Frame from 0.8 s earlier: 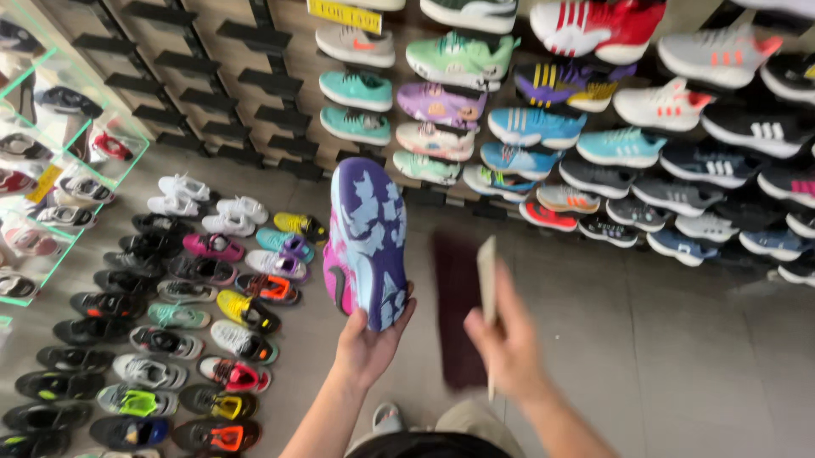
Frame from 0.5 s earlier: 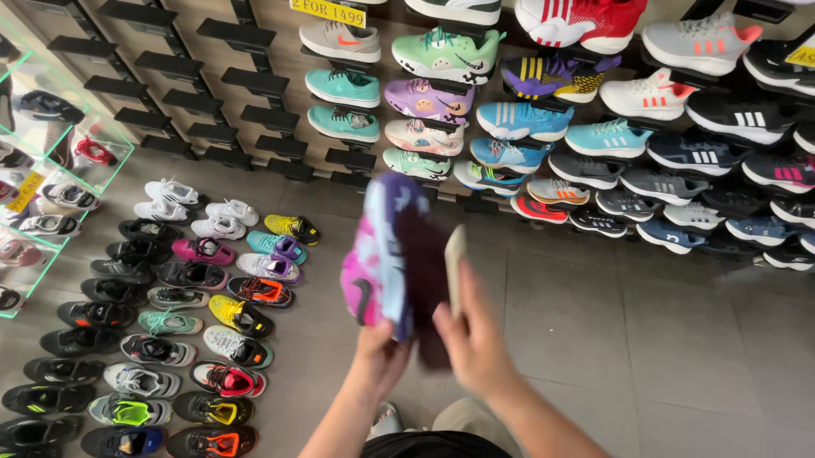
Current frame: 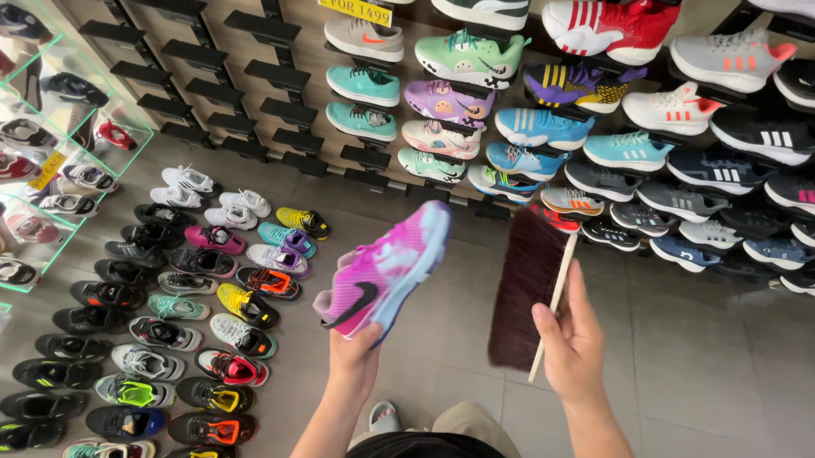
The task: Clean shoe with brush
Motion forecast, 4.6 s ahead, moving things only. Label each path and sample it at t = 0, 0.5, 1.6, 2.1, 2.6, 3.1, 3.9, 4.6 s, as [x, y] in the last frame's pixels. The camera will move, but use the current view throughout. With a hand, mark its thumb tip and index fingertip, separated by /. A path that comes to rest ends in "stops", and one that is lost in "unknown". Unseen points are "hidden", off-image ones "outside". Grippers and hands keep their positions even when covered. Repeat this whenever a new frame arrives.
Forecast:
pink and blue sneaker: [385, 271] [398, 289] [381, 367] [389, 363] [397, 351] [410, 315] [395, 273] [342, 208]
wooden brush with dark bristles: [534, 295] [519, 291] [477, 402] [418, 422] [485, 321] [454, 418] [445, 262] [391, 209]
left hand: [379, 335]/[362, 295] [398, 346]/[381, 295] [365, 314]/[389, 307] [431, 301]/[425, 302] [413, 307]/[437, 309] [399, 275]/[424, 284] [421, 251]/[410, 268] [307, 219]/[323, 217]
right hand: [541, 317]/[576, 271] [518, 322]/[531, 277] [516, 428]/[509, 383] [479, 420]/[460, 393] [511, 352]/[505, 337] [520, 417]/[494, 393] [446, 268]/[431, 267] [385, 216]/[374, 208]

